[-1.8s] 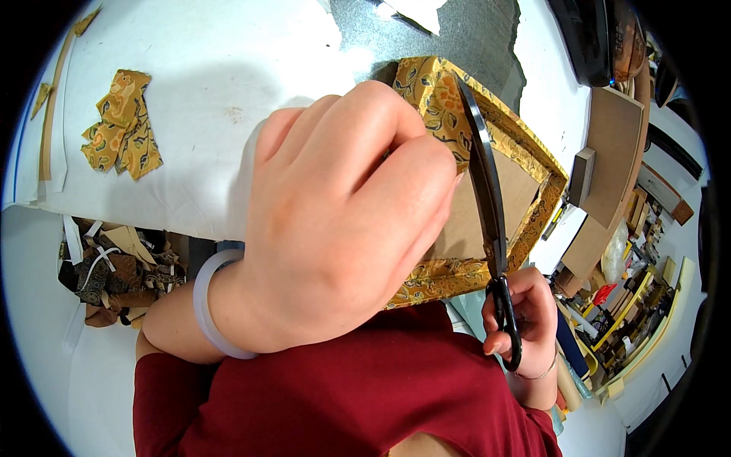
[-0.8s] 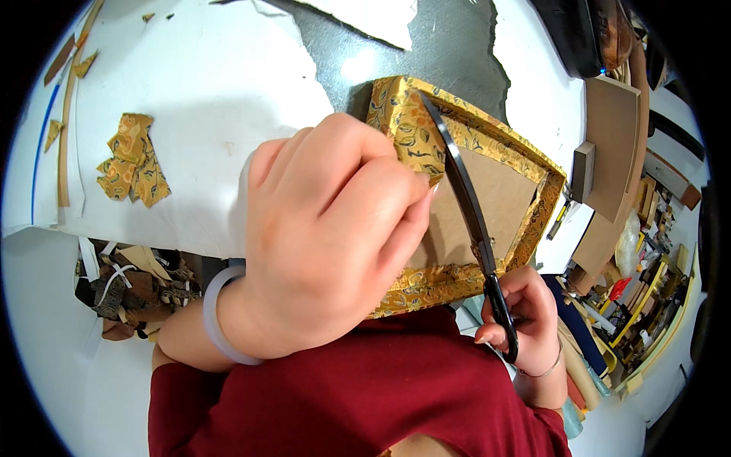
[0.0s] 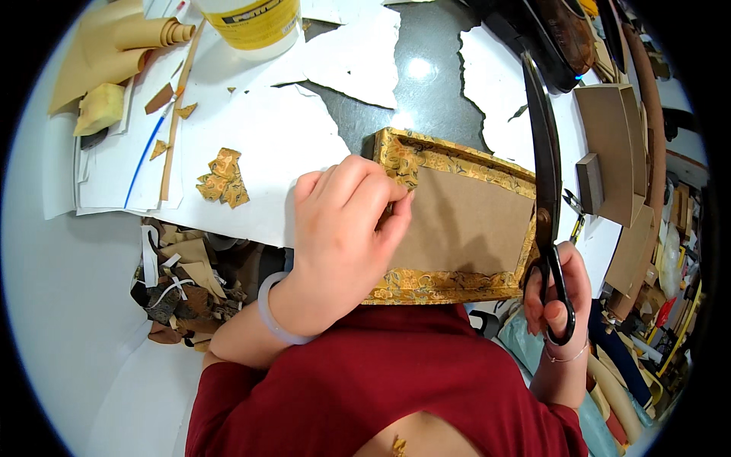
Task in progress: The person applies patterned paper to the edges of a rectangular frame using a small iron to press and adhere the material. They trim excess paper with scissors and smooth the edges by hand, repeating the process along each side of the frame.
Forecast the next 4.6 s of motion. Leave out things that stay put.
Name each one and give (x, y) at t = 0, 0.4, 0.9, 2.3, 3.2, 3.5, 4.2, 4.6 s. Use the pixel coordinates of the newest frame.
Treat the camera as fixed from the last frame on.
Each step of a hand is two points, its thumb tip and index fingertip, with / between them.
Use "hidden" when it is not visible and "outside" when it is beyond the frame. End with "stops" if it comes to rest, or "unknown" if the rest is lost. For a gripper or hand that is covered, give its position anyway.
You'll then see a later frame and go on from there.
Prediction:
large black scissors: (547, 211) (515, 264) (491, 309) (588, 266) (583, 251) (590, 268) stops
cardboard tray with gold patterned edges: (455, 222) (455, 222) (455, 222) (455, 222) (462, 222) (453, 223) (437, 206) (447, 197)
small gold patterned offcut: (404, 174) (462, 171) (429, 230) hidden hidden hidden hidden hidden
left hand: (399, 201)/(396, 198) (435, 212)/(414, 164) (406, 262)/(416, 240) (249, 155)/(246, 125) (361, 129)/(350, 126) (356, 135)/(342, 136) (342, 289)/(343, 270) (328, 302)/(347, 287)
right hand: (553, 314)/(545, 269) (564, 347)/(515, 316) (551, 361)/(503, 336) (573, 268)/(575, 282) (577, 261)/(588, 262) (528, 225)/(537, 226) (488, 111)/(496, 85) (398, 263)/(408, 253)

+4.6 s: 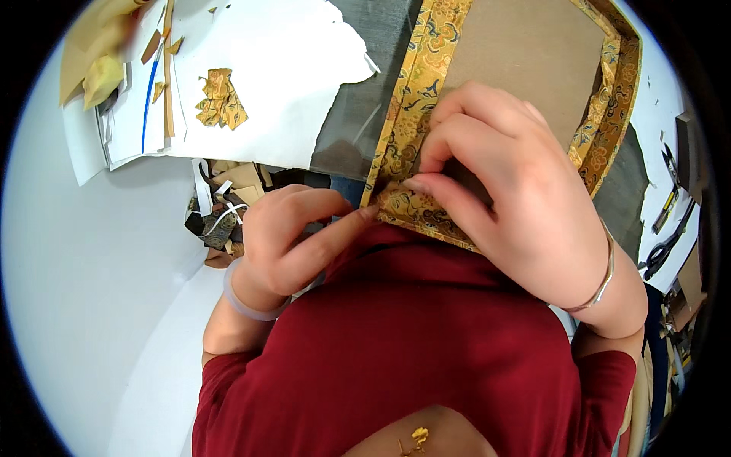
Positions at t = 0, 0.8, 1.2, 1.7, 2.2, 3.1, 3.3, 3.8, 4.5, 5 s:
cardboard tray with gold patterned edges: (514, 103) (502, 109) (494, 103) (487, 106) (493, 101) (495, 95) (499, 95) (503, 95) (507, 87) (513, 88)
left hand: (352, 226)/(369, 208) (389, 226)/(412, 194) (405, 196)/(427, 152) (394, 200)/(399, 194) (394, 190)/(391, 188) (398, 191)/(400, 192) (401, 191)/(402, 195) (403, 177)/(402, 181) (378, 219)/(359, 141) (376, 200)/(391, 141)
right hand: (438, 181)/(448, 166) (460, 176)/(429, 122) (509, 203)/(505, 165) (500, 216)/(505, 208) (510, 212)/(513, 205) (520, 212)/(525, 202) (518, 220)/(528, 214) (503, 213)/(523, 201) (441, 182)/(448, 167) (458, 190)/(466, 168)

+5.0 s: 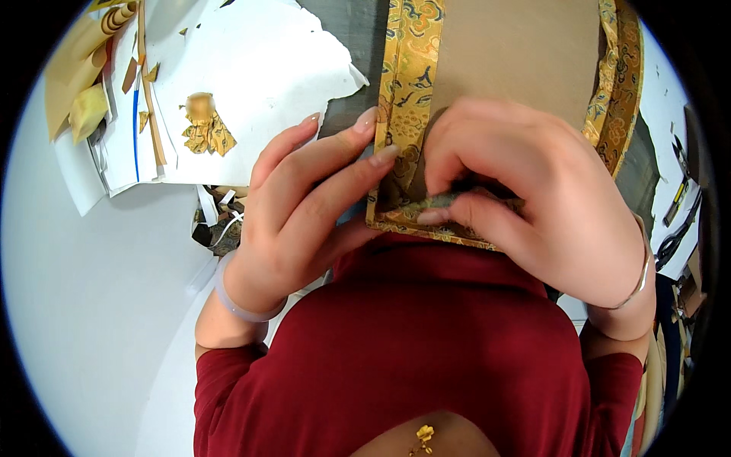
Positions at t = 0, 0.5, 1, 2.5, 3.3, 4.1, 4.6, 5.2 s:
cardboard tray with gold patterned edges: (514, 80) (514, 79) (509, 90) (503, 95) (500, 86) (505, 55) (523, 50) (519, 93)
left hand: (376, 213)/(385, 155) (379, 214)/(387, 159) (384, 235)/(410, 224) (358, 251)/(381, 222) (369, 255)/(389, 221) (372, 240)/(371, 219) (390, 233)/(385, 213) (354, 241)/(377, 219)
right hand: (459, 201)/(466, 179) (443, 189)/(455, 171) (429, 188)/(437, 170) (417, 147)/(445, 130) (448, 189)/(466, 177) (423, 165)/(446, 155) (426, 116)/(451, 115) (483, 85)/(456, 86)

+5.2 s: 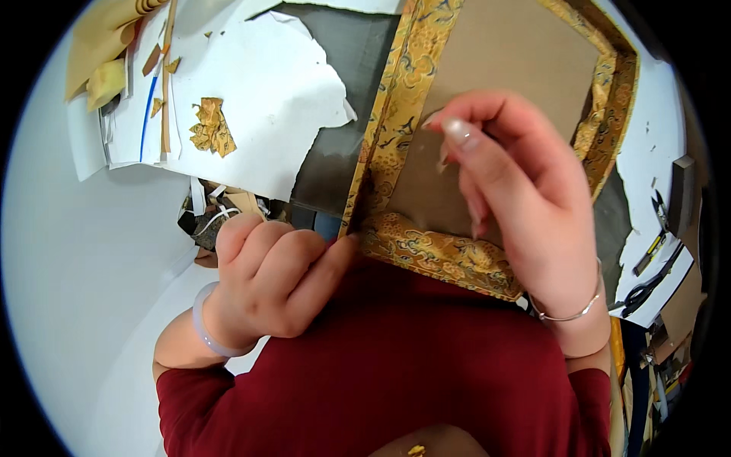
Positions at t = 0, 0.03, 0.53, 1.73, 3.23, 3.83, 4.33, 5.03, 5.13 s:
cardboard tray with gold patterned edges: (497, 137) (496, 135) (481, 144) (497, 150) (490, 165) (493, 172) (506, 175) (508, 174) (511, 172)
left hand: (327, 252)/(350, 234) (325, 253)/(349, 236) (308, 269)/(336, 256) (316, 255)/(335, 228) (437, 281)/(457, 267) (446, 282)/(470, 270) (425, 279)/(444, 250) (360, 252)/(367, 234) (368, 253)/(374, 240)
right hand: (455, 130)/(434, 128) (459, 128)/(437, 126) (441, 130)/(428, 128) (427, 142)/(414, 133) (426, 139)/(416, 133) (424, 136)/(416, 127) (430, 138)/(419, 131) (433, 138)/(424, 132) (435, 135)/(426, 130)

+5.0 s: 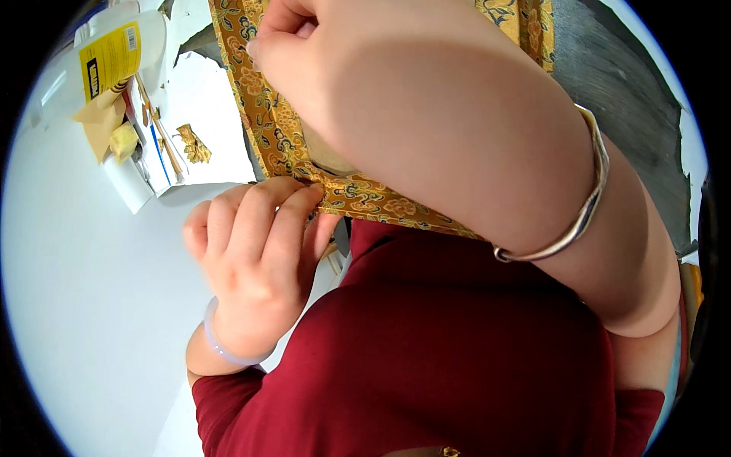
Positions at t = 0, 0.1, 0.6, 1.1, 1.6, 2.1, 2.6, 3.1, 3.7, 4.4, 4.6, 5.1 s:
cardboard tray with gold patterned edges: (394, 69) (395, 65) (391, 64) (389, 66) (386, 58) (379, 55) (379, 63) (353, 77) (390, 69) (383, 16) outside outside
left hand: (321, 211)/(307, 192) (327, 210)/(314, 196) (323, 210)/(304, 188) (295, 216)/(274, 203) (286, 222)/(290, 188) (300, 214)/(248, 180) (307, 215)/(298, 195) (286, 220)/(293, 181) (405, 248)/(435, 212) (426, 231)/(447, 206) (454, 226)/(489, 196) (238, 40)/(206, 12)
right hand: (255, 89)/(279, 83) (254, 86)/(278, 80) (251, 85)/(275, 79) (240, 78)/(267, 76) (243, 79)/(272, 76) (280, 50)/(295, 57) (300, 28)/(318, 40) (276, 23)/(302, 48) (565, 37)/outside (520, 75)/(538, 13) (540, 18)/outside unknown

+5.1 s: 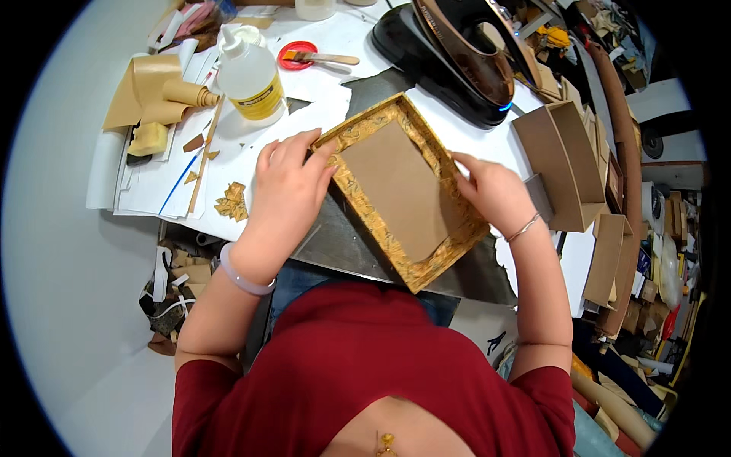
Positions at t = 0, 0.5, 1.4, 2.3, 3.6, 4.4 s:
cardboard tray with gold patterned edges: (402, 190) (401, 186) (389, 183) (387, 173) stops
black and copper cordless iron: (468, 55) (468, 55) (413, 177) (389, 167) (382, 178) (390, 173)
left hand: (327, 170)/(330, 144) (330, 166)/(342, 142) (335, 179)/(312, 132) (338, 190)/(320, 140) stops
right hand: (460, 175)/(453, 152) (496, 15)/(521, 15) (436, 167)/(456, 130) (397, 174)/(414, 143) (398, 191)/(408, 157) (396, 178)/(416, 148)

